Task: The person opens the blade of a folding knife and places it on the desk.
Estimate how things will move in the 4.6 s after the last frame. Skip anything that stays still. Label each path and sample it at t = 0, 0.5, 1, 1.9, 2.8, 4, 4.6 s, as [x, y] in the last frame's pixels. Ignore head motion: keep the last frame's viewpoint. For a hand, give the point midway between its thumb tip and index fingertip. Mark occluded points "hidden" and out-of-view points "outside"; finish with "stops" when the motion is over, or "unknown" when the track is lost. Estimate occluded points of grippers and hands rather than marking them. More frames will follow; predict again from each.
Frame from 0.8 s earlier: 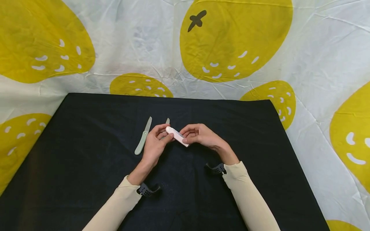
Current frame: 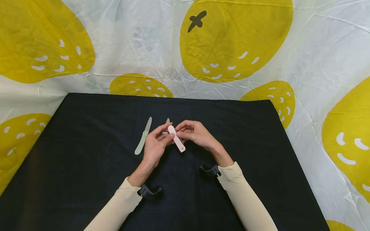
left hand: [176, 130] [177, 131] [173, 130] [176, 141] [173, 137] [170, 141] [170, 142]
right hand: [179, 133] [182, 133] [184, 129] [185, 136] [188, 128] [194, 123] [195, 122]

